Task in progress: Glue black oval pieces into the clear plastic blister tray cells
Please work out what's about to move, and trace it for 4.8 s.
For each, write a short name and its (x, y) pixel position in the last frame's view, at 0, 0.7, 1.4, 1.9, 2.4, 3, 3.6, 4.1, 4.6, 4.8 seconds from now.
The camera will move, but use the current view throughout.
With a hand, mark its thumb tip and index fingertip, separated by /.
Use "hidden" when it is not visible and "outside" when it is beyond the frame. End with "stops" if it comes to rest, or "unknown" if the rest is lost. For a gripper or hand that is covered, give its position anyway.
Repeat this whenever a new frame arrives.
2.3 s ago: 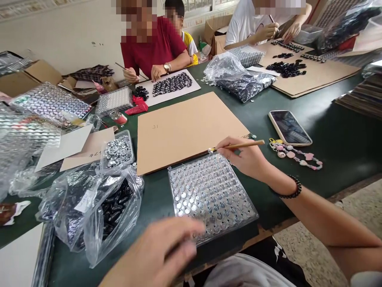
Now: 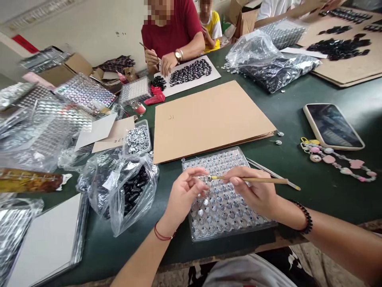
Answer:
wooden pick-up stick with yellow tip: (249, 179) (261, 184) (255, 195) (254, 191) (253, 188) (261, 181) (247, 195) (242, 197) (236, 198) (233, 196)
black oval piece: hidden hidden hidden hidden hidden (202, 184) (208, 186) (210, 187) (207, 185) (205, 185)
handful of black oval pieces: hidden hidden hidden (142, 184) (155, 186) (197, 203) (200, 192) (201, 193) (200, 192) (200, 190)
left hand: (204, 181)/(204, 173) (174, 166)/(173, 159) (150, 179)/(143, 174) (144, 182)/(144, 176) (158, 171)/(160, 167) (208, 185)/(210, 180) (217, 190)/(216, 182) (217, 191)/(218, 182) (215, 188)/(218, 181) (215, 186)/(216, 181)
right hand: (233, 180)/(226, 181) (242, 182)/(233, 183) (240, 195)/(231, 193) unknown

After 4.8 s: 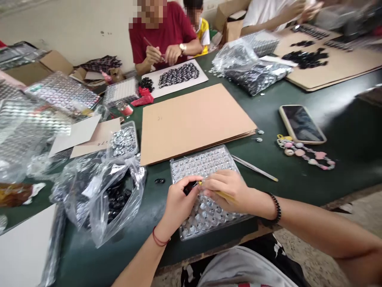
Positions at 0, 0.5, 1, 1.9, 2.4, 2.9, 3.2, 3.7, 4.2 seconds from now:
wooden pick-up stick with yellow tip: (217, 192) (207, 167) (208, 169) (145, 160) (149, 157) (148, 149) (150, 151) (149, 152) (160, 132)
black oval piece: (192, 184) (195, 183) (173, 181) (141, 177) (144, 172) (147, 159) stops
handful of black oval pieces: (187, 190) (187, 190) (189, 194) (188, 210) (190, 213) (189, 211) (189, 211) (188, 211) hidden
left hand: (201, 184)/(203, 180) (202, 184)/(201, 177) (199, 187)/(205, 180) (194, 192)/(193, 191) (196, 195)/(196, 193) (194, 198)/(194, 190) (194, 198)/(194, 190) (193, 198)/(194, 191) (164, 188)/(168, 184)
right hand: (206, 190)/(206, 192) (203, 181)/(201, 177) (202, 185)/(197, 175) (146, 174)/(143, 174) (149, 171)/(148, 170) (150, 156)/(150, 157) (149, 155)/(152, 154) (147, 159)/(151, 156) (152, 139)/(158, 141)

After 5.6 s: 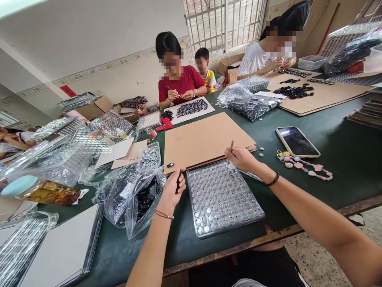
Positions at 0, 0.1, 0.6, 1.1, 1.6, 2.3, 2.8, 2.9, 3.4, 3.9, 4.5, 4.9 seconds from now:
wooden pick-up stick with yellow tip: (230, 151) (232, 151) (223, 186) (222, 187) (227, 181) (226, 174) (237, 162) (237, 165) (236, 173) (233, 191) (232, 193) (222, 172)
handful of black oval pieces: (178, 185) (181, 187) (190, 190) (198, 193) (191, 188) (194, 195) (151, 177) (161, 180) (198, 195) (200, 195) (200, 195) (202, 198)
left hand: (182, 170)/(185, 171) (185, 171)/(188, 173) (207, 188)/(212, 182) (204, 186)/(207, 189) (201, 181)/(203, 188) (206, 186)/(207, 184) (151, 159)/(155, 161) (161, 161)/(165, 163) (213, 192)/(213, 192) (215, 195)/(214, 187) (214, 194)/(214, 187) (217, 195)/(218, 191)
right hand: (225, 152)/(229, 160) (225, 153)/(226, 158) (216, 189)/(211, 190) (215, 190)/(211, 191) (217, 184)/(214, 185) (219, 176)/(214, 181) (231, 163)/(225, 166) (229, 166)/(224, 169) (226, 175)/(222, 178) (222, 193)/(219, 196) (220, 195)/(218, 197) (217, 177)/(219, 186)

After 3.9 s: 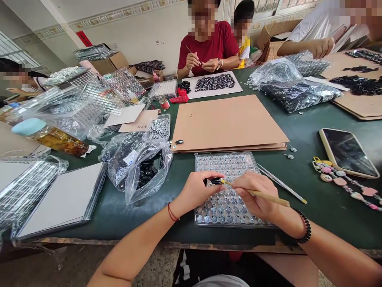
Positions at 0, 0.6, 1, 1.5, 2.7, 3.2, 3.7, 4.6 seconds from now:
wooden pick-up stick with yellow tip: (254, 192) (250, 192) (241, 165) (231, 171) (236, 167) (236, 154) (183, 127) (181, 132)
black oval piece: (216, 181) (217, 181) (219, 185) (217, 182) (222, 176) (220, 164) (179, 135) (178, 137)
handful of black oval pieces: (206, 182) (206, 182) (208, 186) (206, 187) hidden (162, 154) (175, 175) (182, 181)
left hand: (225, 187)/(224, 177) (224, 186)/(225, 177) (228, 188)/(228, 184) (224, 183)/(229, 180) (171, 149)/(173, 148) (161, 140)/(166, 144) (182, 167)/(179, 160) (187, 166)/(190, 163)
right hand: (238, 190)/(233, 192) (234, 190)/(231, 192) (233, 169)/(233, 179) (223, 184)/(221, 183) (226, 177)/(226, 176) (223, 164)/(224, 164) (183, 132)/(181, 133) (178, 133)/(181, 136)

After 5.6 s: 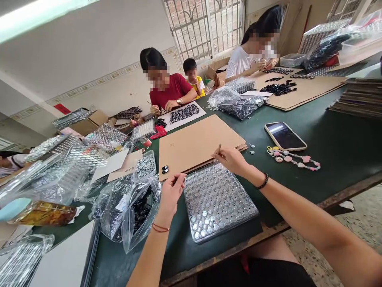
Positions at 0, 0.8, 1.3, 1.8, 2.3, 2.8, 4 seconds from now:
wooden pick-up stick with yellow tip: (218, 152) (210, 184) (211, 182) (212, 178) (215, 176) (220, 171) (216, 192)
handful of black oval pieces: (175, 181) (188, 194) (185, 193) (184, 192) (188, 196) (173, 202) (191, 199)
left hand: (185, 178)/(186, 180) (196, 188)/(197, 195) (195, 188)/(194, 193) (193, 187)/(194, 192) (199, 190)/(201, 186) (172, 180)/(176, 184) (206, 195)/(204, 190)
right hand: (213, 157)/(216, 161) (202, 186)/(203, 188) (204, 183)/(205, 186) (205, 180)/(206, 183) (207, 177)/(208, 183) (211, 173)/(210, 177) (206, 193)/(207, 197)

